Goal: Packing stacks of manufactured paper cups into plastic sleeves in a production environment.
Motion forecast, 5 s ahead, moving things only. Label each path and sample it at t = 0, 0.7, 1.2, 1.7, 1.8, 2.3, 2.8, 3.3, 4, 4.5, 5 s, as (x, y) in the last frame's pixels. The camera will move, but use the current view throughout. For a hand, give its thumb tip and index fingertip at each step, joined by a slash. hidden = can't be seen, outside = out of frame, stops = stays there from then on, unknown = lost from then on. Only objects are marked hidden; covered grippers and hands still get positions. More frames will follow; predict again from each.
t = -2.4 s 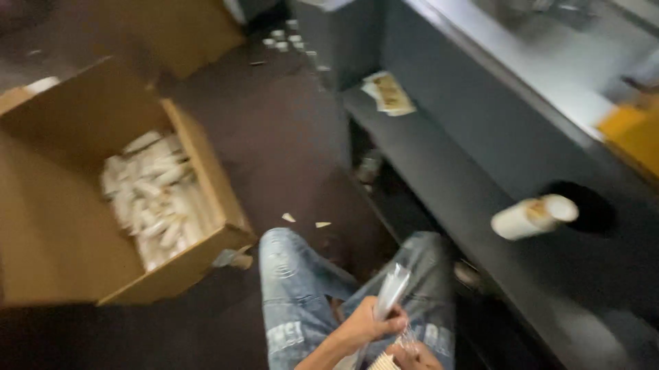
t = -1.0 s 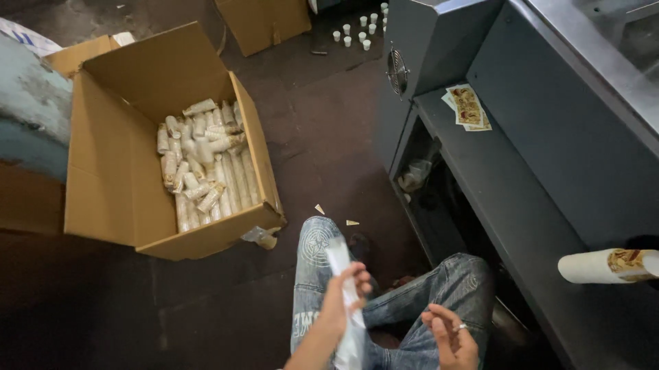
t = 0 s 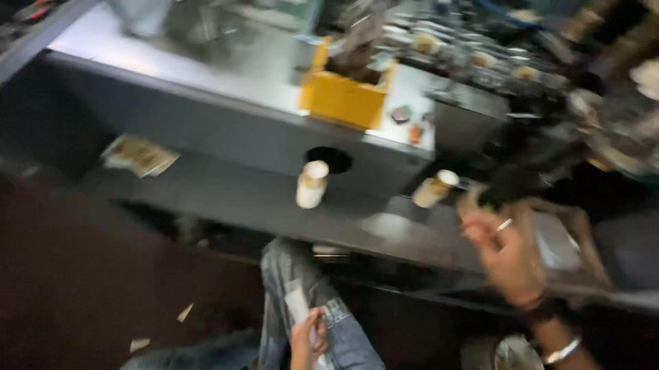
bundle of clear plastic sleeves: (305, 321) (314, 308) (308, 317) (185, 347) (175, 361) (258, 358) (327, 348) (331, 344) (330, 343) (336, 326) (339, 312)
long stack of paper cups: hidden hidden hidden (257, 354) (258, 334) (319, 272) (365, 205) (346, 182) (344, 169) (325, 192) (325, 192)
left hand: (316, 311)/(325, 313) (320, 298)/(329, 299) (311, 299)/(320, 297) (194, 331)/(207, 300) (180, 337)/(192, 312) (267, 334)/(282, 317) (338, 348)/(347, 345) (343, 350)/(345, 348) (343, 347)/(346, 346) (337, 340)/(339, 338) (330, 335)/(331, 337)

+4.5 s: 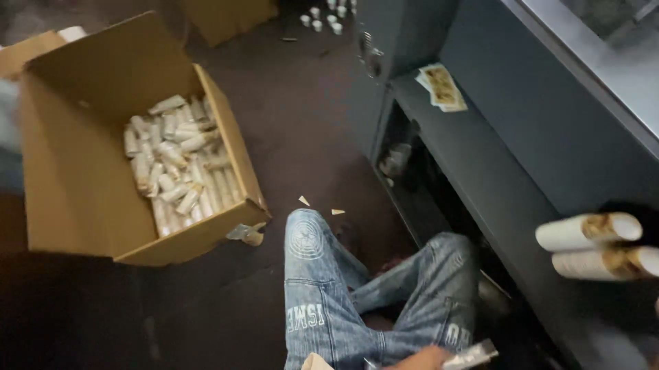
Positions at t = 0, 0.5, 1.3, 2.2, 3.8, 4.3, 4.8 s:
short stack of paper cups: hidden hidden outside (633, 301) hidden hidden (616, 300)
left hand: (453, 369)/outside (447, 358)/(445, 359) outside outside unknown

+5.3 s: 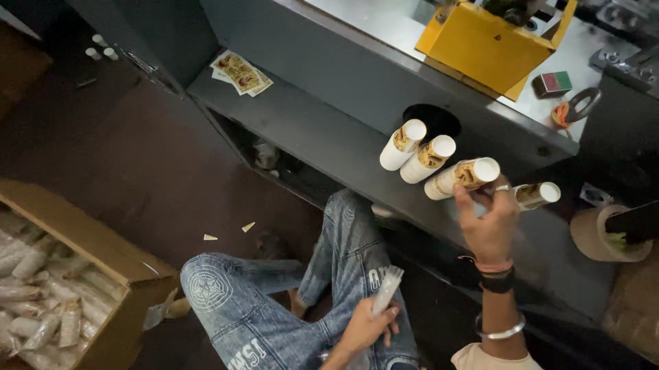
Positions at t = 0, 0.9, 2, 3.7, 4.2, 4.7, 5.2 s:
bundle of clear plastic sleeves: (383, 296) (382, 296) (383, 298) (292, 277) (295, 283) (342, 327) (404, 208)
left hand: (394, 311)/(398, 310) (396, 307)/(399, 308) (395, 312)/(400, 311) (322, 282)/(324, 277) (317, 294)/(322, 301) (347, 350)/(350, 345) (441, 197)/(442, 190)
right hand: (457, 185)/(475, 171) (453, 203)/(482, 194) (429, 210)/(472, 187) unknown

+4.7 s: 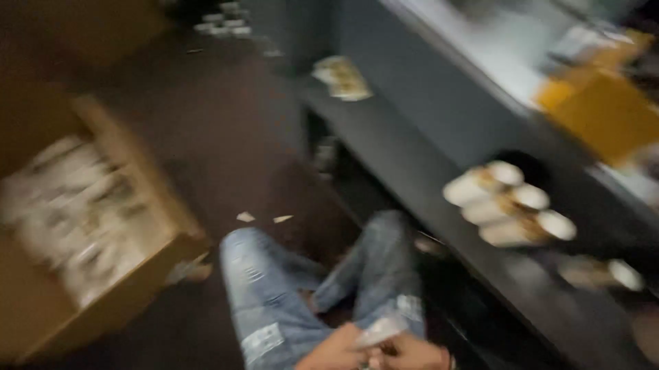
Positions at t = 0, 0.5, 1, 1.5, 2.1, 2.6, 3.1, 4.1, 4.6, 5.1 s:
bundle of clear plastic sleeves: (376, 333) (489, 235) (413, 262) (336, 298) (289, 287) (353, 297) (348, 290) (339, 287) (335, 289) (386, 336)
short stack of paper cups: (525, 229) (525, 229) (430, 305) (348, 335) (320, 315) (66, 238) stops
clear plastic sleeve: hidden (617, 241) (445, 305) (342, 331) (314, 319) (60, 232) (60, 232) (60, 232) hidden hidden
clear plastic sleeve: hidden hidden hidden hidden hidden hidden (336, 330) (397, 317) (425, 311) (395, 333)
left hand: (376, 355)/(378, 353) (532, 235)/(532, 231) (426, 262)/(429, 267) (349, 316)/(358, 308) (300, 285)/(306, 286) (346, 312)/(343, 276) (365, 298)/(366, 299) (361, 293)/(359, 286) (354, 301)/(356, 299) (382, 349)/(388, 347)
right hand: (374, 369)/outside (588, 224)/(589, 222) (458, 271)/(460, 271) (381, 278)/(372, 291) (374, 291)/(375, 274) (369, 302)/(370, 288) (378, 292)/(381, 292) unknown

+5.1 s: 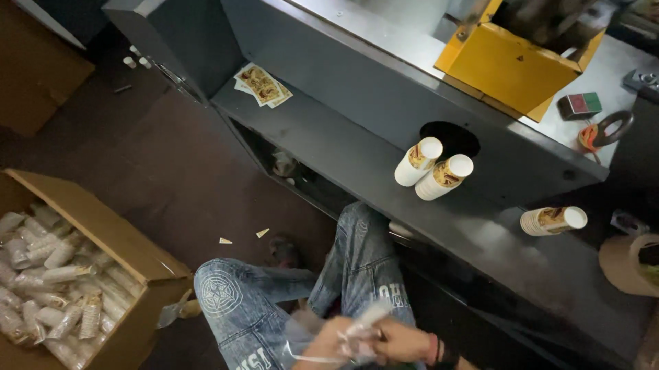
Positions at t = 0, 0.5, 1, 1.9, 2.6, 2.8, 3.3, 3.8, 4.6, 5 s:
bundle of clear plastic sleeves: (366, 322) (409, 194) (381, 246) (308, 299) (206, 352) (309, 302) (338, 294) (321, 303) (307, 310) (315, 302)
long stack of paper cups: (444, 177) (444, 177) (410, 265) outside outside stops
clear plastic sleeve: (319, 344) (450, 211) (336, 291) outside outside outside outside outside hidden hidden
left hand: (363, 335)/(371, 331) (444, 195)/(442, 188) (402, 246)/(403, 244) (326, 320)/(332, 305) (189, 337)/(198, 322) (321, 293)/(327, 290) (352, 306)/(355, 299) (340, 313)/(341, 307) (316, 300)/(324, 294) (318, 298)/(326, 293)
right hand: (364, 337)/(352, 333) (480, 170)/(477, 166) (420, 237)/(426, 226) (348, 292)/(341, 283) (344, 285)/(341, 267) (346, 291)/(344, 270) (350, 293)/(345, 285) (345, 296)/(338, 292) (337, 301)/(329, 289) (346, 297)/(341, 300)

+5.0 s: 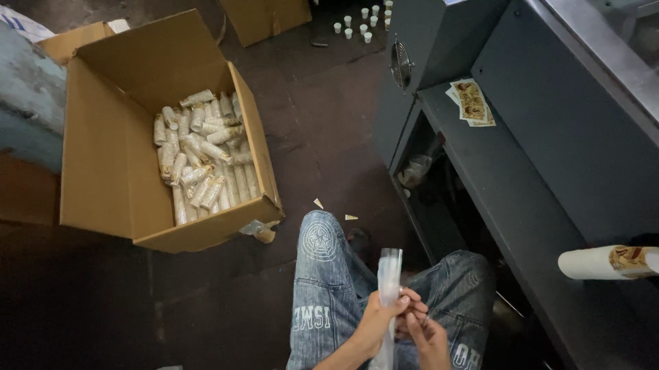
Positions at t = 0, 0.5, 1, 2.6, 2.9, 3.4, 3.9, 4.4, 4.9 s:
bundle of clear plastic sleeves: (388, 298) (405, 302) (396, 309) (408, 304) (394, 299) (392, 286) (379, 297) (384, 298) (391, 301)
left hand: (406, 297)/(415, 297) (423, 299)/(434, 302) (412, 298)/(422, 291) (424, 322)/(432, 326) (411, 301)/(423, 299) (401, 286)/(405, 294) (388, 283)/(398, 286) (389, 283)/(392, 286) (404, 288)/(414, 291)
right hand: (411, 316)/(402, 315) (420, 319)/(424, 315) (454, 315)/(432, 305) (467, 307)/(455, 316) (478, 310)/(460, 299) (431, 303)/(421, 291) (424, 309)/(441, 290) (425, 314)/(414, 290) (434, 312)/(418, 307)

